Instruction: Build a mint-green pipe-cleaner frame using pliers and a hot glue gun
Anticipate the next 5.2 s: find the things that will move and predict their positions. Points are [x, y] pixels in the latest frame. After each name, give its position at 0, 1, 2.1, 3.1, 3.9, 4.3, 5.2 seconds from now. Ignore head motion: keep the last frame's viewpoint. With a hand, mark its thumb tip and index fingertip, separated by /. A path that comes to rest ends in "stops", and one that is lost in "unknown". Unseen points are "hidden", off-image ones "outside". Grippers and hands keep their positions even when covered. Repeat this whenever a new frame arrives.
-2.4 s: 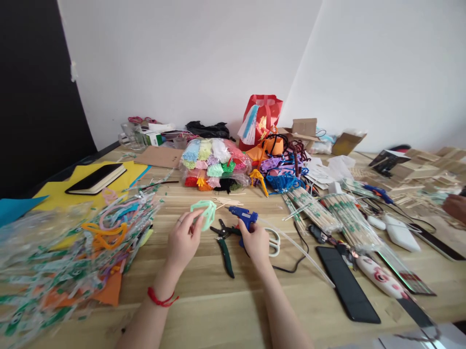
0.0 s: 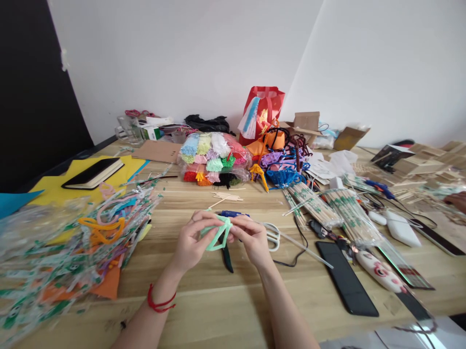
mint-green pipe-cleaner frame: [219, 233] [219, 230] [218, 232] [219, 232] [217, 226] [210, 204] [212, 212]
left hand: [217, 230]/[224, 227] [219, 231]/[225, 230] [219, 231]/[225, 231] [218, 232]/[225, 230] [219, 222]/[225, 220] [214, 198]/[221, 194] [216, 204]/[224, 203]
right hand: [232, 230]/[229, 221] [228, 234]/[230, 226] [232, 229]/[230, 224] [232, 229]/[231, 227] [233, 221]/[232, 217] [228, 196]/[229, 192] [231, 206]/[233, 200]

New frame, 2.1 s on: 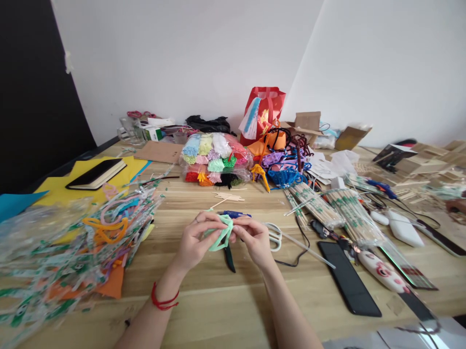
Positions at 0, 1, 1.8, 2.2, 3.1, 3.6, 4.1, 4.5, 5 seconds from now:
mint-green pipe-cleaner frame: [221, 232] [222, 231] [220, 225] [213, 203] [215, 211] [222, 203] [222, 201] [223, 203] [223, 207]
left hand: [221, 231]/[227, 230] [220, 232]/[227, 229] [222, 222]/[228, 219] [217, 197]/[224, 193] [220, 203]/[228, 202] [223, 197]/[227, 195] [219, 200]/[226, 202] [214, 199]/[224, 200] [215, 202]/[228, 202]
right hand: [235, 228]/[232, 223] [234, 229]/[233, 226] [235, 220]/[235, 216] [232, 195]/[232, 191] [234, 206]/[236, 199] [237, 196]/[235, 191] [240, 194]/[232, 193] [237, 195]/[227, 190] [238, 197]/[229, 196]

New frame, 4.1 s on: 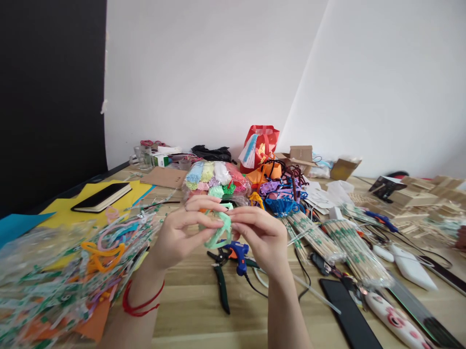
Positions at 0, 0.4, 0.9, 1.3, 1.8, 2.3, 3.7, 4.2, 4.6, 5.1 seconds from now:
mint-green pipe-cleaner frame: [219, 230] [220, 232] [220, 236] [218, 239] [221, 242] [223, 242] [221, 228] [220, 221] [216, 230] [213, 241]
left hand: [217, 229]/[223, 231] [213, 228]/[222, 229] [214, 230]/[225, 231] [211, 231]/[223, 228] [216, 235]/[229, 234] [217, 235]/[230, 233] [217, 225]/[225, 219] [216, 219]/[226, 215] [210, 219]/[218, 221] [210, 228]/[220, 233]
right hand: [235, 224]/[228, 223] [233, 225]/[224, 221] [234, 226]/[225, 226] [233, 227]/[226, 222] [237, 229]/[229, 227] [237, 230]/[230, 228] [238, 218]/[229, 214] [237, 218]/[229, 219] [231, 228]/[228, 230] [221, 242]/[225, 236]

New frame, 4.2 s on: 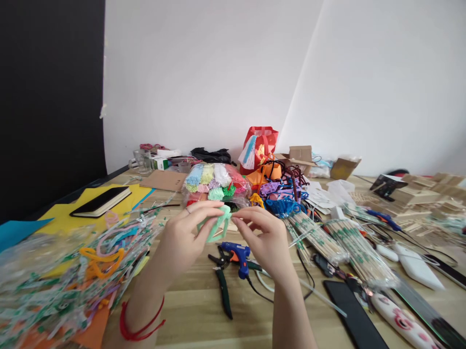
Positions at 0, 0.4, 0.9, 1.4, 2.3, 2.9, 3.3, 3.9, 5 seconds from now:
mint-green pipe-cleaner frame: [220, 223] [216, 233] [213, 244] [213, 240] [220, 226] stops
left hand: [216, 221]/[226, 217] [210, 221]/[218, 223] [210, 231]/[220, 236] [209, 228]/[220, 233] [218, 218]/[217, 228] [221, 217]/[218, 226] [221, 219]/[218, 226] [221, 220]/[218, 224] [221, 217]/[222, 221]
right hand: [237, 220]/[230, 221] [231, 230]/[228, 232] [222, 245]/[225, 239] [224, 237]/[220, 238] [225, 231]/[218, 234] [226, 230]/[219, 230] [226, 230]/[218, 230] stops

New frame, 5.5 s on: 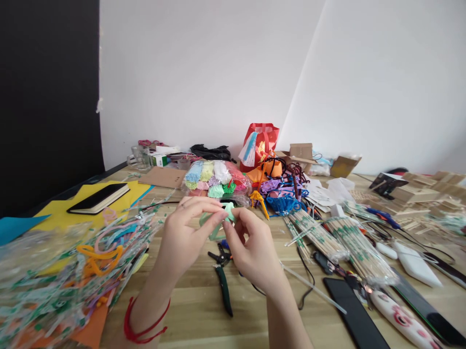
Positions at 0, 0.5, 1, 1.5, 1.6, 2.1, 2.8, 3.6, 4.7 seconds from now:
mint-green pipe-cleaner frame: [221, 217] [221, 211] [225, 205] [225, 203] [224, 202] [222, 201] [226, 206] [234, 217] [231, 221]
left hand: [224, 214]/[225, 217] [221, 213]/[219, 208] [221, 220]/[227, 216] [220, 220]/[225, 216] [220, 220]/[226, 217] [218, 218]/[224, 215] [219, 214]/[222, 211] [222, 212]/[226, 210] [226, 219]/[231, 219]
right hand: [226, 225]/[223, 226] [229, 226]/[223, 226] [230, 231]/[227, 230] [227, 230]/[226, 230] [227, 229]/[225, 229] [231, 225]/[227, 210] [231, 223]/[229, 203] [245, 195]/[226, 189] [235, 204]/[223, 195]

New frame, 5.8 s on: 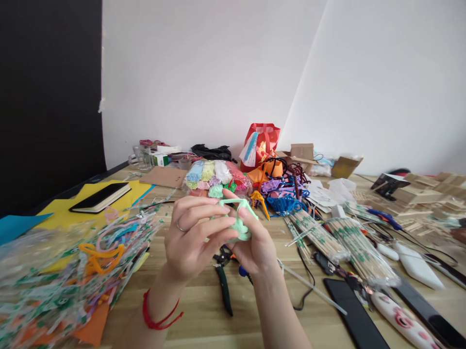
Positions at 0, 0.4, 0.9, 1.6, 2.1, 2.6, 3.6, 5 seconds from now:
mint-green pipe-cleaner frame: [237, 218] [236, 219] [235, 219] [240, 218] [246, 216] [244, 216] [223, 210] [240, 212]
left hand: [235, 229]/[234, 224] [233, 231]/[230, 222] [235, 231]/[222, 210] [234, 229]/[233, 227] [237, 221]/[232, 200] [236, 214]/[232, 194] [225, 208]/[225, 207] [233, 210]/[228, 206]
right hand: [239, 209]/[228, 194] [240, 209]/[229, 195] [240, 210]/[231, 197] [239, 211]/[230, 198] [242, 208]/[238, 195] [245, 204]/[238, 195] [232, 216]/[228, 218] [238, 214]/[249, 215]

